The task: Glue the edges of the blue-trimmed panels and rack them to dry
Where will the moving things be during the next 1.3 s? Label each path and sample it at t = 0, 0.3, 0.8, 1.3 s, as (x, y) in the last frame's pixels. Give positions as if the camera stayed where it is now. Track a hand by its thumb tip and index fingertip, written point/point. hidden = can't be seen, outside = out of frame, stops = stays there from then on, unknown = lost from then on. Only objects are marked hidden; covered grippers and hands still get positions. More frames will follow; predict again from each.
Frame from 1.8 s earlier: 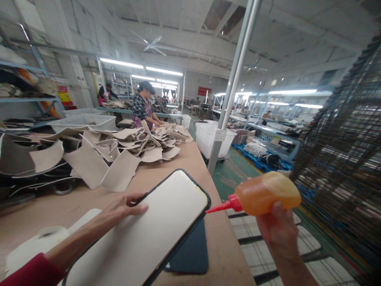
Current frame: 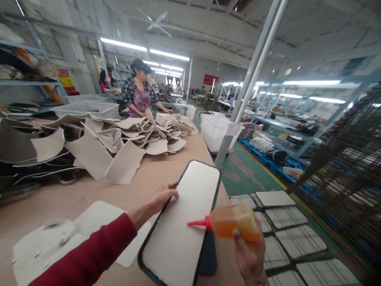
amber glue bottle with red nozzle: (243, 205) (238, 208) (252, 216) (307, 255)
white panel with dark trim: (182, 224) (185, 222) (186, 222) (228, 256)
left hand: (179, 199)/(188, 186) (182, 196)/(193, 185) (187, 196)/(198, 186) (228, 223)/(241, 209)

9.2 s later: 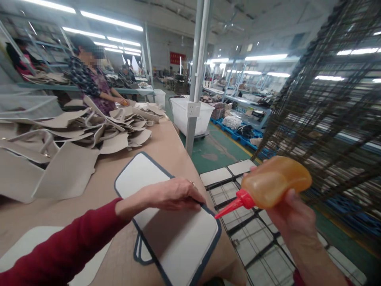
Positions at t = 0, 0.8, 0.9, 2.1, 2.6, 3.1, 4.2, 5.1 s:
amber glue bottle with red nozzle: (274, 182) (289, 218) (289, 215) (293, 214) (291, 218) (295, 219) (296, 234) (295, 230)
white panel with blue trim and backing: (167, 222) outside outside outside outside outside outside (127, 268)
left hand: (197, 211)/(202, 209) (205, 276)/(211, 281) (203, 277)/(210, 281) (181, 226)/(171, 231) (180, 219)/(169, 223) (185, 217)/(178, 220) (178, 206)/(175, 209) (167, 193)/(168, 196)
right hand: (289, 186)/(269, 165) (317, 233)/(275, 178) (320, 236)/(279, 176) (303, 223)/(307, 193) (301, 230)/(298, 201) (306, 228)/(307, 201) (309, 250)/(303, 210) (303, 242)/(302, 215)

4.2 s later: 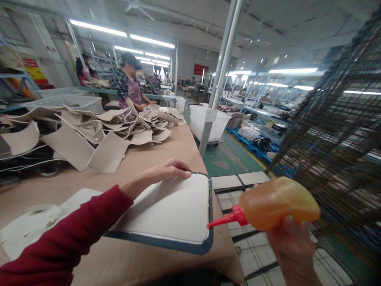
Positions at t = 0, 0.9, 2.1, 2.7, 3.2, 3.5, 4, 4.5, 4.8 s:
amber glue bottle with red nozzle: (277, 204) (278, 204) (277, 198) (268, 184) (260, 183) (257, 183) (253, 184) (251, 188) (249, 190)
white panel with blue trim and backing: (164, 208) (159, 202) (167, 205) (166, 205) (167, 205) (166, 206) (167, 207) (169, 208) (172, 207)
left hand: (193, 177)/(190, 181) (186, 169)/(185, 173) (182, 165)/(180, 167) (180, 165)/(177, 169) (181, 163)/(177, 168) (181, 162)/(177, 166) (182, 162)/(179, 165) (182, 161)/(181, 164) (181, 160)/(182, 162)
right hand: (283, 211)/(287, 190) (281, 209)/(287, 196) (278, 199)/(288, 192) (268, 185)/(278, 179) (261, 183)/(268, 177) (259, 183)/(265, 177) (253, 185)/(261, 177) (250, 190)/(258, 181) (247, 191)/(255, 184)

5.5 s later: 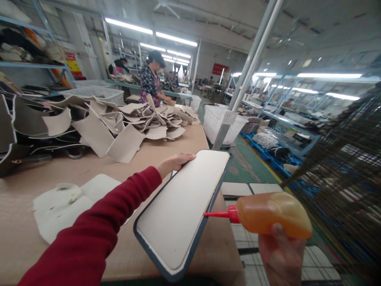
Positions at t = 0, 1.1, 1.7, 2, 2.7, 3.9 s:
amber glue bottle with red nozzle: (272, 214) (271, 219) (266, 214) (263, 216) (260, 220) (294, 215)
white panel with blue trim and backing: (186, 203) (186, 194) (187, 196) (186, 194) (186, 189) (200, 180)
left hand: (196, 158)/(199, 160) (194, 154)/(196, 155) (196, 155)/(198, 156) (193, 155)/(196, 156) (188, 153)/(192, 154) (185, 145)/(186, 146)
right hand: (271, 218)/(284, 208) (271, 222)/(279, 211) (267, 215)/(275, 205) (262, 218)/(270, 207) (262, 225)/(271, 210) (313, 215)/(297, 203)

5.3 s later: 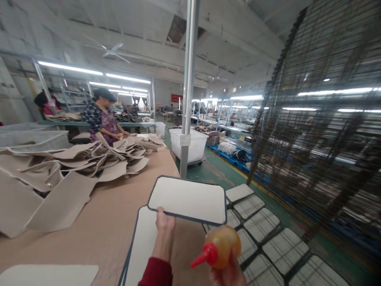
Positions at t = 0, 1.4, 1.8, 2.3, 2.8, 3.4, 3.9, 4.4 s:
amber glue bottle with red nozzle: (221, 246) (213, 240) (214, 200) (209, 204) (208, 215) (208, 225) (207, 230) (208, 232)
white panel with blue trim and backing: hidden (139, 229) (107, 251) (92, 262) (80, 265) (74, 266) (72, 262) hidden
right hand: (232, 248)/(221, 241) (222, 235)/(214, 227) (215, 199)/(220, 188) (207, 208)/(216, 191) (207, 220)/(216, 198) (205, 232)/(217, 201) (204, 237)/(215, 204) (206, 239)/(217, 211)

